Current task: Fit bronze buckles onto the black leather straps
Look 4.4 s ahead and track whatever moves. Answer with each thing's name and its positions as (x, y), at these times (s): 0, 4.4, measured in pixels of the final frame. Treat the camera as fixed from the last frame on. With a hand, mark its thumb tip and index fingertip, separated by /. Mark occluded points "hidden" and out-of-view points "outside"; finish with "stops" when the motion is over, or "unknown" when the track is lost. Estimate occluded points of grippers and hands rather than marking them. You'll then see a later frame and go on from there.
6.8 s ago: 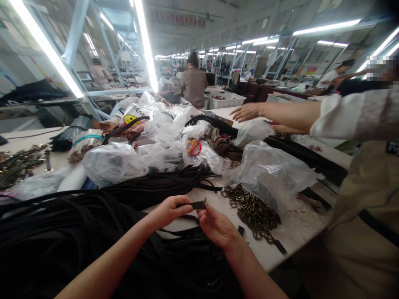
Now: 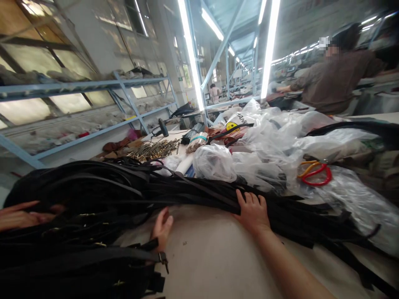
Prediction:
bundle of plain black straps: (193, 193) (167, 198)

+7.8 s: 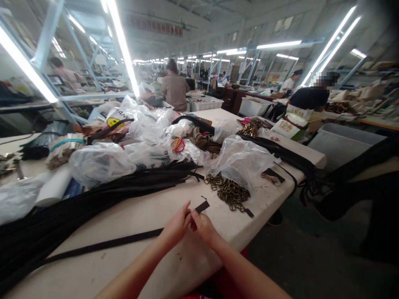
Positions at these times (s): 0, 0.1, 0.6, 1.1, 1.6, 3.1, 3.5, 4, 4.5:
black leather strap: (118, 242) (118, 252) (140, 254) (180, 201) outside outside outside outside (171, 233)
bronze buckle: hidden hidden hidden (188, 207) (180, 212) (183, 216) (184, 214) (180, 217) (177, 223)
left hand: (188, 217)/(188, 205) (193, 220)/(196, 214) (190, 213)/(191, 220) (181, 204)/(181, 207) (177, 212)/(176, 219) (170, 223)/(167, 233) (171, 222)/(169, 233) (173, 223)/(174, 234) (173, 220)/(178, 217)
right hand: (195, 209)/(190, 221) (198, 210)/(198, 219) (213, 191)/(212, 192) (197, 205)/(193, 206) (183, 208)/(181, 209) (184, 214)/(184, 215) (185, 214)/(185, 215) (182, 216)/(182, 218) (177, 223)/(181, 226)

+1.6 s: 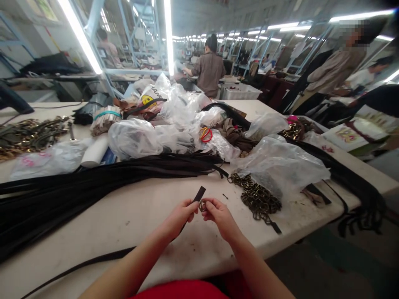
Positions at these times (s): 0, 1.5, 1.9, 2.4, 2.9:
black leather strap: (109, 257) (104, 260) (106, 260) (105, 265) (188, 222)
bronze buckle: (202, 205) (205, 210) (206, 208) (202, 211) (198, 216)
left hand: (200, 205)/(197, 211) (192, 215)/(188, 223) (193, 214)/(189, 223) (195, 216)/(194, 226) (195, 212)/(199, 210)
right hand: (207, 203)/(203, 202) (207, 209)/(206, 209) (208, 209)/(207, 210) (204, 210)/(203, 212) (198, 216)/(201, 219)

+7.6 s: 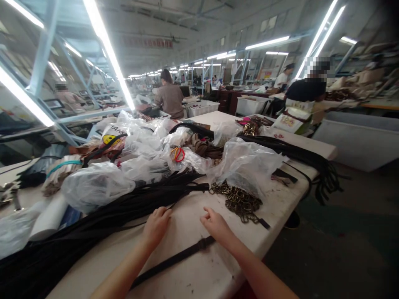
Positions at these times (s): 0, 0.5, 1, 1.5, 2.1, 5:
black leather strap: (147, 221) (124, 243) (123, 256) (120, 258) (123, 256) (135, 235)
left hand: (168, 216)/(172, 211) (176, 234)/(177, 232) (191, 222)/(194, 219) (194, 223)/(192, 231) (192, 223)/(194, 230) unknown
right hand: (202, 218)/(202, 209) (197, 223)/(196, 219) (228, 199)/(226, 201) (198, 221)/(198, 226) (200, 220)/(197, 217) (195, 231)/(195, 226)

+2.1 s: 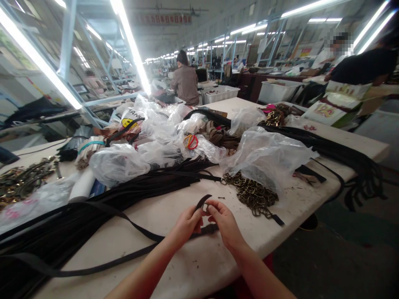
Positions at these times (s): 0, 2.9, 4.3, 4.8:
black leather strap: (138, 228) (148, 212) (162, 243) (181, 236)
bronze buckle: (206, 208) (200, 218) hidden (202, 225)
right hand: (209, 206)/(207, 203) (204, 216)/(204, 211) (201, 224)/(197, 223) (206, 220)/(201, 220)

